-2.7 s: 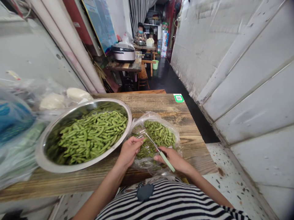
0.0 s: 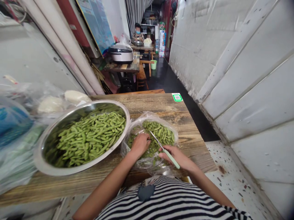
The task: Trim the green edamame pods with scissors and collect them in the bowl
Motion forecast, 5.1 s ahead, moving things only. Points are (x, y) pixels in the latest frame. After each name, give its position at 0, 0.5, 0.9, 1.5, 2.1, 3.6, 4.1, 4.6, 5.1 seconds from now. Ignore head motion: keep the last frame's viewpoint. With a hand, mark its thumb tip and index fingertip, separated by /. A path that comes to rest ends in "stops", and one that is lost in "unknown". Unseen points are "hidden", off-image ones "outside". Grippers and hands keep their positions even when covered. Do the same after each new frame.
scissors with pale green handles: (164, 150) (164, 151) (165, 149) (159, 151) (158, 151) (160, 154) (167, 146) stops
left hand: (148, 141)/(150, 140) (143, 141)/(145, 140) (144, 137)/(145, 136) (147, 141)/(146, 143) (144, 140)/(143, 139) (145, 142)/(146, 146) (114, 132)/(109, 124) (149, 145)/(153, 144) (148, 141)/(150, 143)
right hand: (158, 155)/(159, 154) (158, 156)/(159, 155) (159, 153)/(160, 152) (152, 154)/(155, 158) (151, 152)/(157, 159) (155, 159)/(158, 155) (161, 150)/(166, 150) stops

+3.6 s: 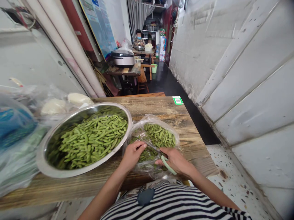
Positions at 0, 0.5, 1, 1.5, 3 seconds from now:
scissors with pale green handles: (162, 156) (168, 149) (170, 150) (169, 150) (163, 152)
left hand: (147, 144)/(148, 148) (118, 134)/(113, 126) (150, 147)/(155, 147) (149, 144)/(151, 145) (144, 142)/(143, 141)
right hand: (156, 162)/(160, 158) (163, 152)/(168, 153) (165, 153)/(169, 154) (163, 154)/(168, 155) (157, 156)/(155, 156)

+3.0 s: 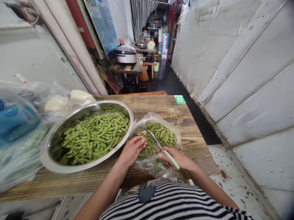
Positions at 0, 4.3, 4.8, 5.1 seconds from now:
scissors with pale green handles: (164, 151) (153, 152) (158, 150) (172, 147)
left hand: (146, 140)/(144, 139) (126, 145)/(132, 140) (151, 153)/(151, 156) (153, 151)/(154, 152)

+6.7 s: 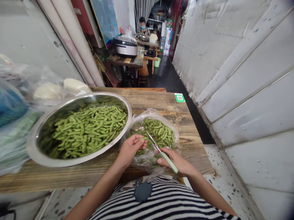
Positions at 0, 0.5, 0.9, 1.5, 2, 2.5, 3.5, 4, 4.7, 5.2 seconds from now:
scissors with pale green handles: (162, 153) (161, 154) (168, 149) (169, 151) (163, 153) (162, 152) (158, 152) (161, 150) (160, 152) (165, 147)
left hand: (146, 140)/(144, 138) (147, 142)/(146, 141) (142, 138)/(139, 138) (151, 141)/(151, 141) (150, 139)/(147, 138) (150, 141)/(149, 138) (146, 138)/(144, 136) (146, 137)/(146, 135) (146, 140)/(145, 148) (108, 124)/(109, 121)
right hand: (157, 161)/(156, 157) (155, 165)/(156, 160) (162, 154)/(162, 152) (164, 156)/(164, 154) (158, 161)/(159, 154) (157, 160)/(158, 152) (151, 158)/(154, 157) (156, 159)/(156, 152) (155, 160)/(158, 159) (160, 153)/(161, 151)

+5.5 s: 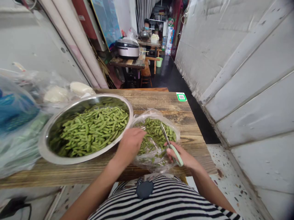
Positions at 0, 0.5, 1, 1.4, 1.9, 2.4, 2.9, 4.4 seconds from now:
scissors with pale green handles: (170, 146) (170, 150) (163, 151) (162, 149) (161, 151) (169, 148) (168, 149) (162, 153)
left hand: (143, 136)/(147, 134) (150, 136)/(152, 134) (151, 138)/(150, 139) (148, 136)/(144, 137) (148, 137)/(144, 140) (124, 128)/(125, 118) (149, 144)/(150, 145) (149, 137)/(148, 135)
right hand: (166, 150)/(165, 148) (165, 155)/(165, 152) (158, 160)/(158, 156) (157, 154)/(156, 152) (155, 157)/(156, 157) (164, 151)/(164, 150) (163, 154)/(164, 152) (156, 162)/(157, 156)

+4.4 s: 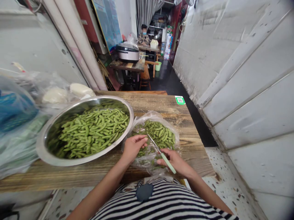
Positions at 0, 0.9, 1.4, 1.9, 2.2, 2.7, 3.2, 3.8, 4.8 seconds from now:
scissors with pale green handles: (162, 154) (163, 156) (169, 149) (173, 147) (173, 148) (165, 153) (160, 155) (162, 152) (169, 148)
left hand: (149, 138)/(148, 137) (149, 141)/(147, 141) (120, 130)/(117, 121) (163, 149)/(165, 147) (151, 141)/(153, 143) (152, 140)/(150, 139) (147, 138)/(146, 136) (148, 141)/(149, 143) (150, 143)/(152, 143)
right hand: (156, 163)/(157, 158) (158, 165)/(159, 161) (164, 156)/(164, 151) (168, 153)/(168, 149) (168, 153)/(167, 150) (160, 161)/(159, 156) (154, 159)/(155, 158) (156, 160)/(155, 154) (163, 154)/(163, 150)

